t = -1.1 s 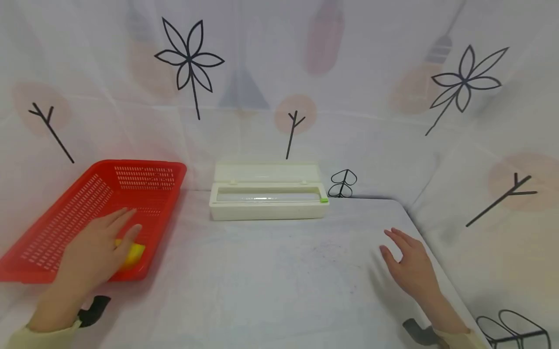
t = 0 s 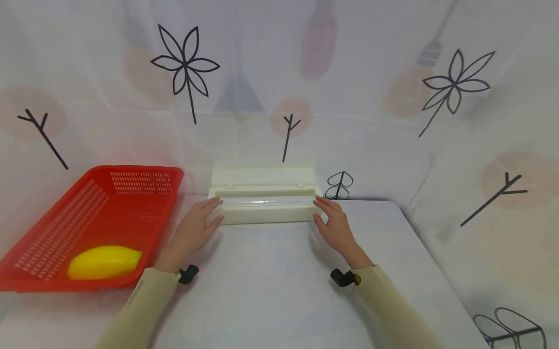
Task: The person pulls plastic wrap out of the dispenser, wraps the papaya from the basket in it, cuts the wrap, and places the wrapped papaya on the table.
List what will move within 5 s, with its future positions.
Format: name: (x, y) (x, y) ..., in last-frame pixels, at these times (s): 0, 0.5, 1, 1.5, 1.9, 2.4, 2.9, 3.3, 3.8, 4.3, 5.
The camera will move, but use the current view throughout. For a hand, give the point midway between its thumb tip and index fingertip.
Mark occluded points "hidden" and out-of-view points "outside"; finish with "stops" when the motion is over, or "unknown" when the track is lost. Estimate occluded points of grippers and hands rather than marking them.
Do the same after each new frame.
clear plastic wrap sheet: (266, 202) (266, 202) (265, 201) (265, 199) (266, 198) (265, 197) (266, 194) (266, 193) (266, 193) (267, 191) (268, 186)
left hand: (229, 210) (239, 205) (238, 197) (236, 195) (234, 194) (232, 190) (229, 185) (227, 183) (224, 180) (222, 176) (218, 168)
right hand: (322, 209) (307, 203) (308, 197) (309, 194) (312, 194) (314, 193) (316, 188) (320, 186) (321, 185) (326, 180) (334, 172)

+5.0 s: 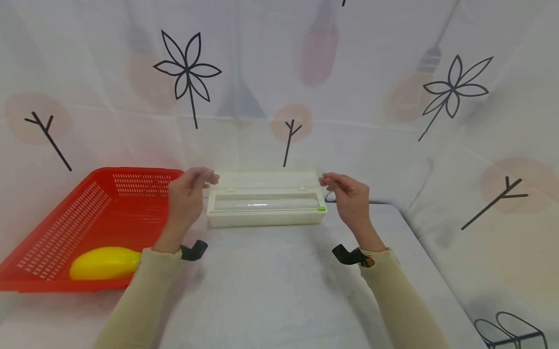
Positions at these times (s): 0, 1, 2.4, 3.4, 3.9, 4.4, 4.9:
clear plastic wrap sheet: (267, 192) (269, 189) (265, 236) (263, 263) (264, 264) stops
left hand: (218, 173) (208, 165) (204, 257) (218, 325) (225, 320) (222, 325) (213, 321)
right hand: (334, 178) (344, 172) (346, 263) (322, 325) (318, 317) (321, 309) (321, 306)

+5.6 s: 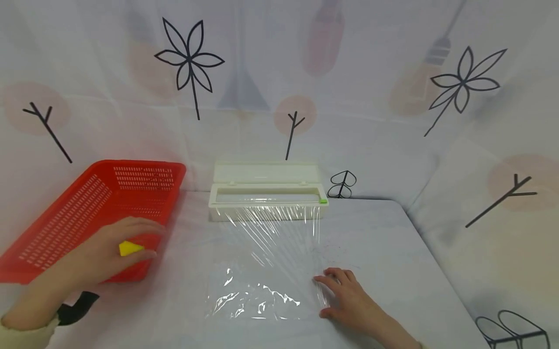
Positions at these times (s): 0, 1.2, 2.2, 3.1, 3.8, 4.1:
yellow papaya: (129, 249) (129, 249) (108, 238) (166, 208) (252, 236) (269, 247)
left hand: (167, 249) (117, 239) (112, 231) (171, 207) (256, 238) (274, 250)

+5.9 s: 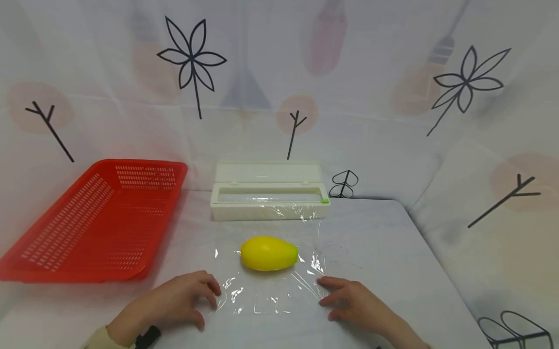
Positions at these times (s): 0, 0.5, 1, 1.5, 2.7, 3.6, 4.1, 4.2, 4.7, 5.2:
yellow papaya: (269, 253) (269, 253) (269, 253) (269, 253) (269, 253) (269, 253) (268, 247) (269, 247) (269, 243) (269, 239)
clear plastic wrap sheet: (269, 274) (269, 274) (268, 272) (268, 254) (267, 239) (270, 239) (269, 239) (271, 239) (270, 236) (269, 233)
left hand: (218, 321) (217, 317) (220, 312) (219, 289) (222, 242) (246, 247) (258, 251) (261, 251) unknown
right hand: (331, 313) (331, 310) (332, 309) (333, 292) (325, 245) (323, 246) (323, 246) (324, 246) (329, 235) (289, 245)

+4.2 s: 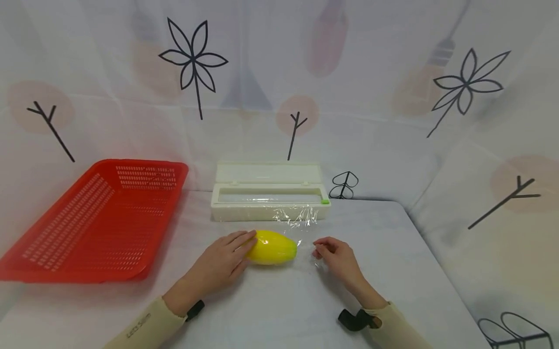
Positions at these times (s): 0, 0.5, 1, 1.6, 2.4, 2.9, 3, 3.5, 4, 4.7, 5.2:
yellow papaya: (270, 247) (270, 243) (269, 240) (270, 232) (269, 226) (270, 226) (270, 226) (270, 228) (270, 231) (270, 232) (279, 235)
clear plastic wrap sheet: (272, 239) (270, 238) (269, 236) (270, 230) (270, 223) (272, 222) (271, 223) (270, 225) (270, 228) (273, 228) (299, 234)
right hand: (325, 246) (329, 236) (290, 245) (287, 233) (289, 222) (290, 224) (290, 224) (290, 226) (291, 228) (293, 228) (307, 220)

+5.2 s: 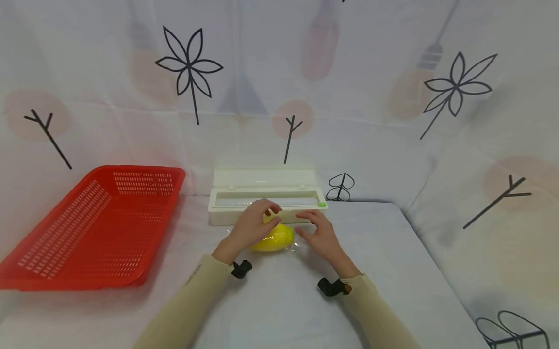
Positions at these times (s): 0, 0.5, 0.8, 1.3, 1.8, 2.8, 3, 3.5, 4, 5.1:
green slide cutter: (321, 204) (321, 204) (321, 204) (322, 204) (317, 204) (311, 204) (307, 204) (301, 204) (269, 205) hidden
left hand: (289, 217) (322, 201) (329, 204) (330, 204) (327, 204) (318, 205) (315, 205) (301, 203) (273, 205) unknown
right hand: (304, 222) (331, 205) stops

